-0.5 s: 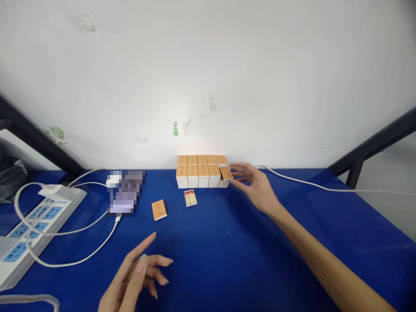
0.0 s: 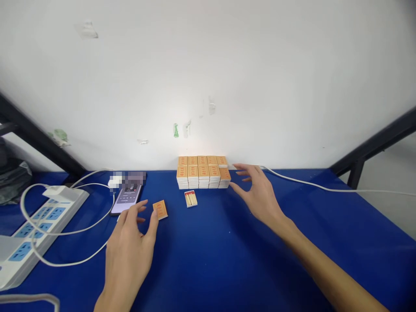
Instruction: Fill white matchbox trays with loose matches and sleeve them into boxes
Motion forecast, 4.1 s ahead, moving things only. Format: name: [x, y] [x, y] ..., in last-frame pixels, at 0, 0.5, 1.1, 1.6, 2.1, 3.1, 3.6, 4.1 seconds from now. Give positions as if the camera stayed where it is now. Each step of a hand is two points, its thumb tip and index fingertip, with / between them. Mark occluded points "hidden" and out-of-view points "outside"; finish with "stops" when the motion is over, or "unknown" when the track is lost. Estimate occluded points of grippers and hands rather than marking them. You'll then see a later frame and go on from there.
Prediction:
orange matchbox sleeve: [161, 210] [162, 208] [174, 251] [178, 261] [187, 261] [189, 258] [202, 263] [218, 282]
white tray of matches: [191, 198] [190, 198] [206, 226] [214, 253] [211, 260] hidden hidden hidden
left hand: [156, 209]/[148, 204] [164, 208]/[157, 196] [171, 257]/[181, 239] [183, 264]/[184, 248] [197, 268]/[193, 251] [198, 271]/[187, 230] [208, 279]/[200, 231] [208, 270]/[216, 240]
right hand: [232, 181]/[233, 166] [178, 200]/[196, 194] [210, 229]/[205, 223] [221, 261]/[213, 246] [215, 270]/[209, 249] unknown

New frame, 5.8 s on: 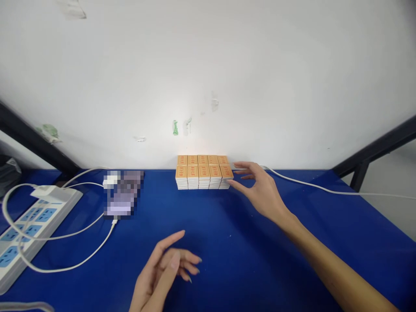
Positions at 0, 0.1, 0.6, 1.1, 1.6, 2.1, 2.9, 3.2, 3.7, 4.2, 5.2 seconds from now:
stack of four matchboxes: [182, 178] [182, 178] [182, 178] [182, 178] [182, 176] [181, 176] [196, 241] [214, 266] [211, 251] [198, 212] [195, 201]
right hand: [228, 179]/[234, 165] [230, 180]/[236, 166] [251, 243]/[247, 222] [265, 269]/[261, 246] [272, 274]/[268, 247] [274, 277]/[270, 249] [242, 276]/[237, 244] [227, 297]/[216, 228] [218, 282]/[214, 226] [201, 228]/[197, 197] [199, 213]/[194, 192]

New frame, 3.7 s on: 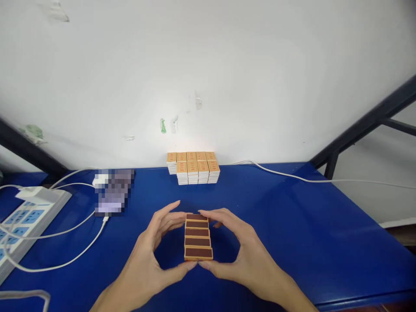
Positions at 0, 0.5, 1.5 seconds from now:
stack of four matchboxes: [198, 237] [187, 206] [185, 196]
left hand: [193, 262]/[179, 205] [188, 218]/[180, 188] [183, 212]/[173, 179]
right hand: [204, 264]/[199, 214] [191, 220]/[186, 191] [189, 206]/[183, 187]

